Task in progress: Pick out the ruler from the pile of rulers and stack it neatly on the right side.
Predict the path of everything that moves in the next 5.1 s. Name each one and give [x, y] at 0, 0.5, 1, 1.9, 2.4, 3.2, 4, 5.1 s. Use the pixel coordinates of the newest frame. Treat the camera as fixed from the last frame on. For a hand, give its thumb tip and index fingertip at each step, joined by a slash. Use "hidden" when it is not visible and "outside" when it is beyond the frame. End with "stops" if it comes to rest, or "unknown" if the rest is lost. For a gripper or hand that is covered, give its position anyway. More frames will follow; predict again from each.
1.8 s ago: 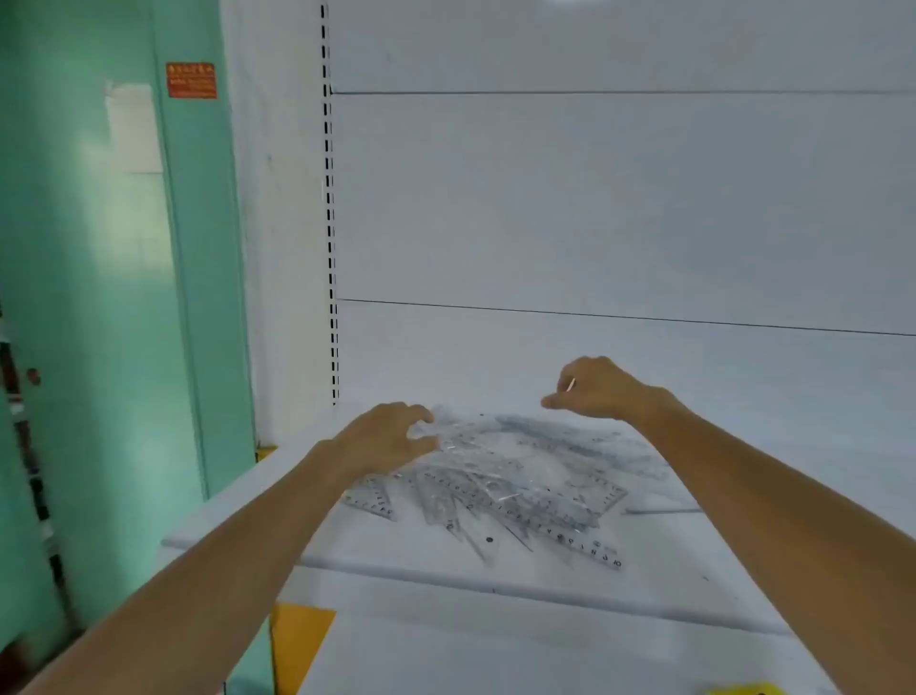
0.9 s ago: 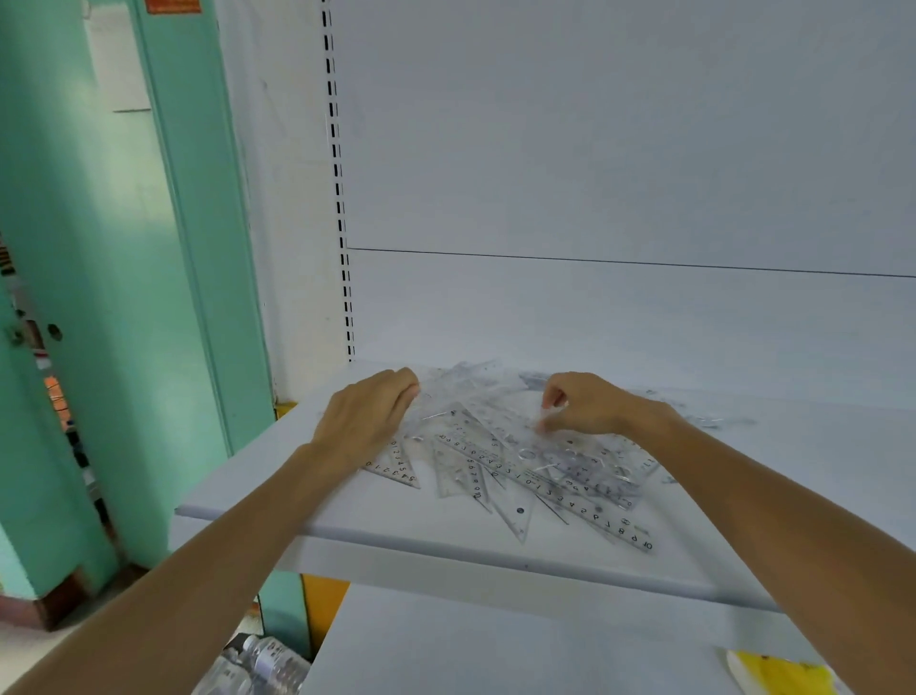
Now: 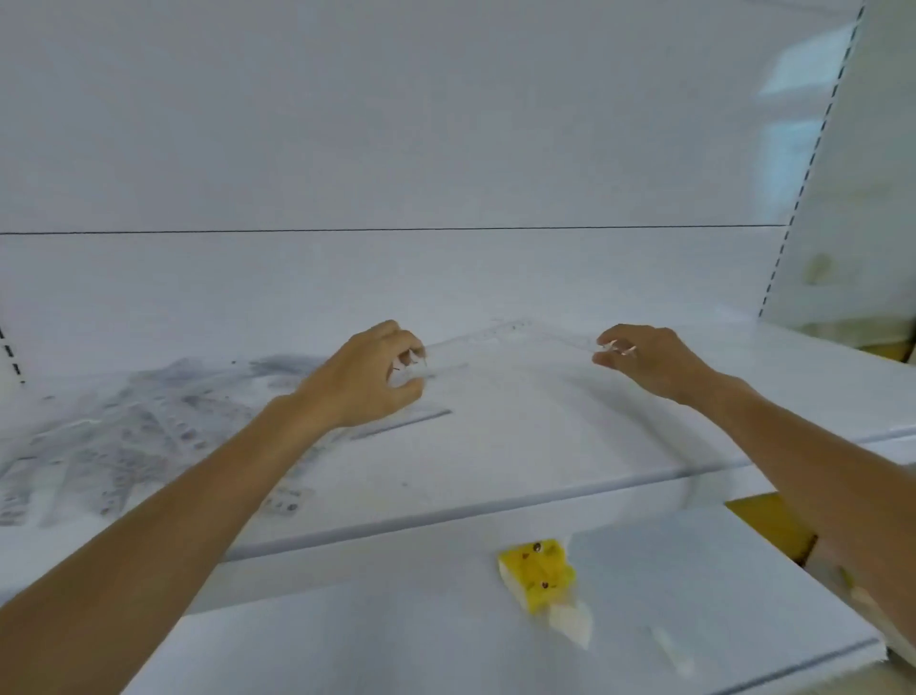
clear stencil ruler: [465, 344] [668, 345] [714, 344] [765, 338] [749, 349] [813, 364] [810, 363] hidden
clear ruler with faint markings: [565, 338] [766, 327] [845, 334] [833, 358] [813, 358] hidden hidden hidden
left hand: [421, 379]/[426, 361] [646, 366]/[643, 346] [697, 361]/[692, 343] [771, 364]/[757, 348] [756, 371]/[741, 358] [805, 364]/[790, 356] [796, 361]/[798, 358] [626, 360]/[620, 345]
right hand: [593, 357]/[594, 347] [814, 348]/[813, 335] [881, 353]/[880, 344] [866, 363]/[857, 354] [848, 363]/[831, 349] outside outside [704, 275]/[683, 242]

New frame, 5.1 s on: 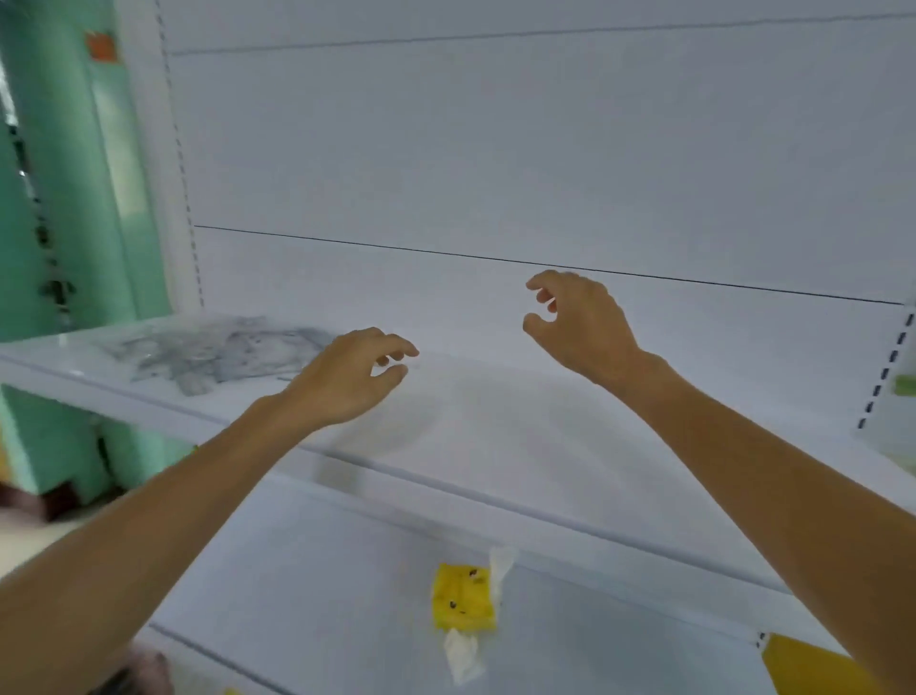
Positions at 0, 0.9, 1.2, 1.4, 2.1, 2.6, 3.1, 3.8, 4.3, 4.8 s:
clear ruler with bold numbers: hidden [189, 379] [215, 374] [212, 372] [243, 352] [364, 381] [627, 427] [653, 417] [645, 411] [740, 422]
clear ruler with small numbers: hidden hidden hidden [321, 340] [307, 324] [462, 375] [782, 444] [782, 476] [775, 479] [824, 489]
left hand: [404, 365]/[418, 355] [173, 380]/[190, 356] [200, 369]/[222, 355] [231, 367]/[232, 360] [231, 360]/[253, 325] [344, 384]/[361, 355] [600, 428]/[610, 396] [621, 427]/[618, 417] [617, 418]/[613, 408] [713, 436]/[705, 411]
right hand: [526, 312]/[527, 279] [320, 340]/[337, 333] [308, 344]/[329, 332] [319, 346]/[333, 333] [329, 339]/[346, 327] [476, 391]/[500, 374] [836, 469]/[829, 444] [844, 500]/[826, 470] [830, 499]/[821, 481] [875, 556]/[853, 523]

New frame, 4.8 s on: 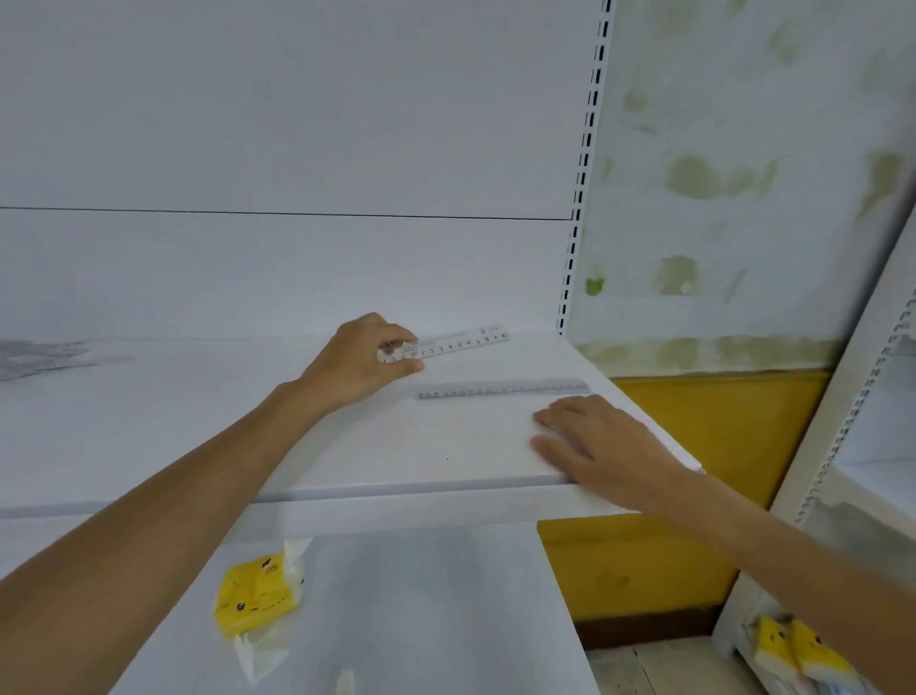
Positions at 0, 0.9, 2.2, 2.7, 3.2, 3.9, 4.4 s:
clear ruler with bold numbers: [444, 345] [533, 384] hidden hidden hidden hidden hidden
left hand: [421, 364]/[418, 341] [504, 396]/[498, 376] outside outside outside outside outside
right hand: [533, 433]/[529, 409] [540, 432]/[532, 411] outside outside outside outside outside

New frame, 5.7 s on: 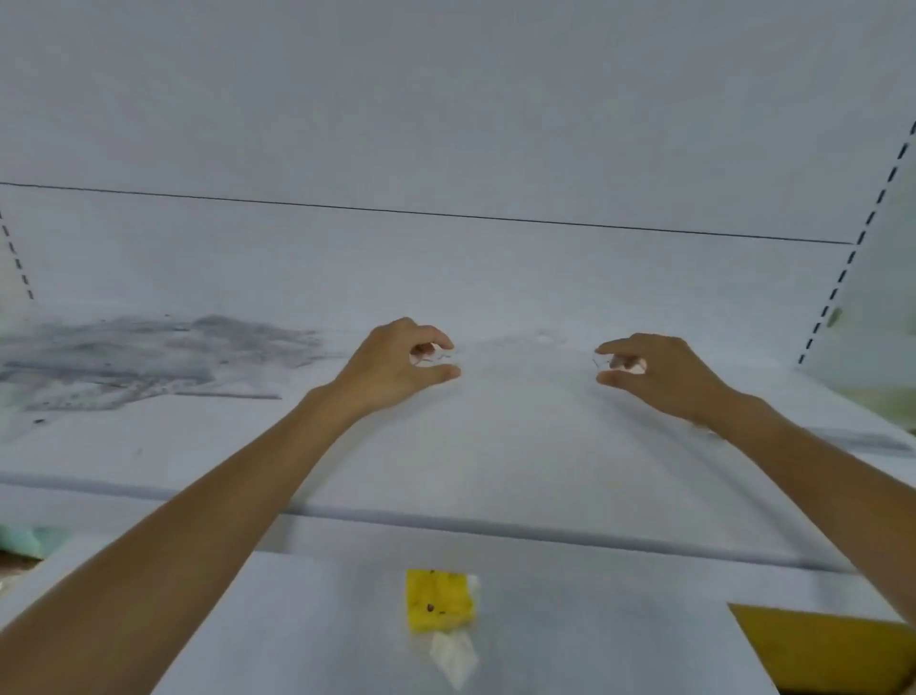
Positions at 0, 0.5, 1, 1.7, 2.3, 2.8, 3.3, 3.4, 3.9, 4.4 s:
clear ruler with faint markings: [490, 347] [618, 364] [630, 371] [667, 376] [762, 409] [784, 426] stops
clear straight ruler: [575, 353] [786, 414] [780, 430] [828, 440] [828, 440] hidden hidden hidden hidden hidden
left hand: [458, 373]/[452, 352] [614, 391]/[605, 374] [630, 398]/[620, 386] [668, 399]/[658, 383] [769, 424]/[751, 401] [785, 432]/[762, 421] [793, 436]/[766, 413] [787, 423]/[761, 408] [422, 356]/[422, 356] [58, 358]/[71, 350]
right hand: [595, 376]/[593, 356] [819, 443]/[804, 415] [835, 446]/[815, 422] [849, 496]/[816, 470] [850, 506]/[814, 479] [846, 504]/[813, 478] [847, 502]/[816, 478] [845, 503]/[818, 482] [552, 320]/[542, 316] [288, 328]/[295, 315]

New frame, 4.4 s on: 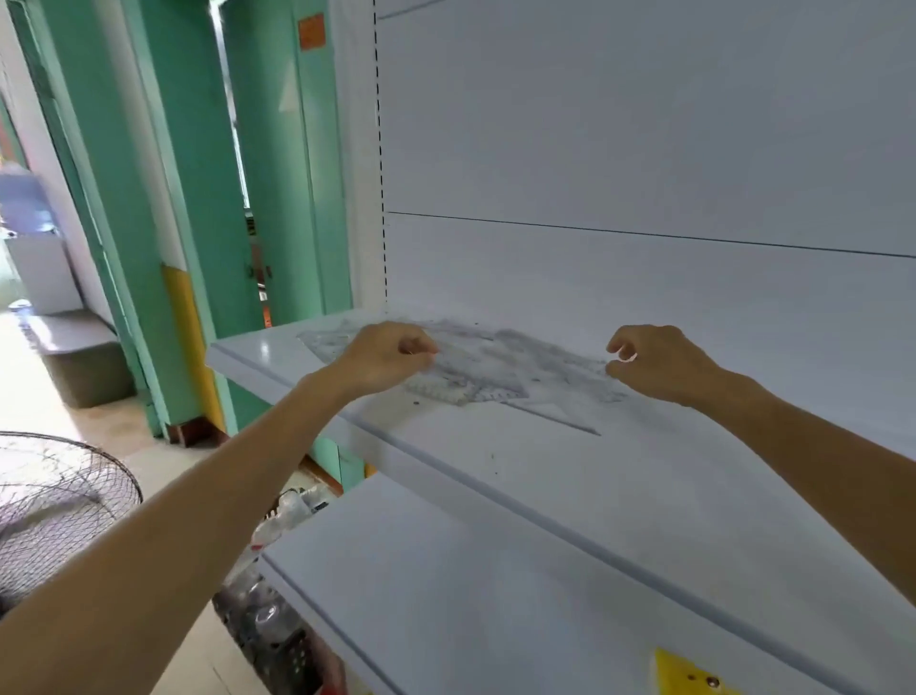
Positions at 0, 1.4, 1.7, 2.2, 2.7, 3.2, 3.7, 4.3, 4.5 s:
small clear triangle ruler: hidden [337, 357] [333, 362] [319, 372] [322, 402] [411, 342] [664, 406] [868, 516] [892, 494]
small clear triangle ruler: hidden [449, 395] [449, 395] [438, 391] [381, 427] [522, 346] [843, 440] outside outside
left hand: [434, 356]/[439, 350] [339, 357]/[344, 337] [332, 354]/[344, 348] [307, 368]/[332, 354] [298, 410]/[317, 387] [403, 331]/[432, 316] [661, 413]/[699, 362] [902, 567]/[900, 487] outside/[907, 448]
right hand: [606, 360]/[609, 347] [384, 347]/[385, 349] [393, 347]/[399, 349] [418, 389]/[416, 387] [343, 430]/[362, 416] [514, 348]/[510, 343] [896, 473]/[910, 445] outside outside

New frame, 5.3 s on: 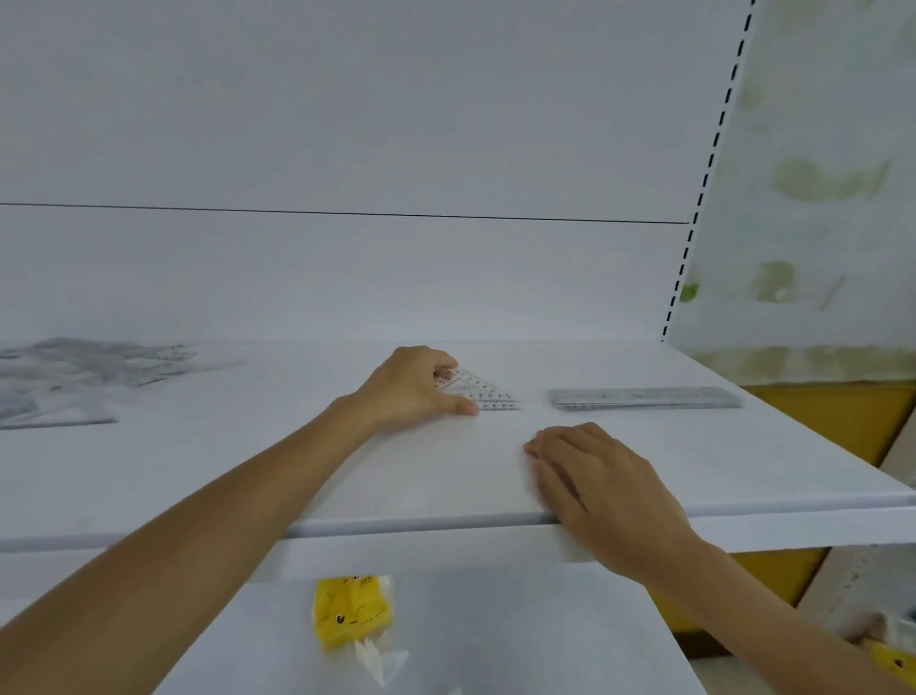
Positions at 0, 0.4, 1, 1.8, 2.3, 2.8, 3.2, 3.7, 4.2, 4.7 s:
clear numbered ruler: hidden hidden hidden hidden outside outside outside [47, 326] [423, 346] [537, 349]
clear numbered ruler: hidden hidden hidden hidden [35, 347] [29, 348] [44, 347] [192, 306] [518, 331] [635, 379]
left hand: [479, 412]/[459, 376] [484, 406]/[465, 373] [477, 383]/[460, 358] outside/[19, 380] outside outside outside outside/[8, 316] [363, 357]/[371, 337] [488, 364]/[488, 342]
right hand: [538, 453]/[525, 452] [545, 457]/[536, 468] [545, 464]/[535, 464] [127, 334]/[122, 322] [46, 369]/[89, 342] [44, 370]/[65, 345] [79, 348]/[71, 353] [198, 331]/[219, 305] [538, 362]/[550, 340] [664, 404]/[651, 373]

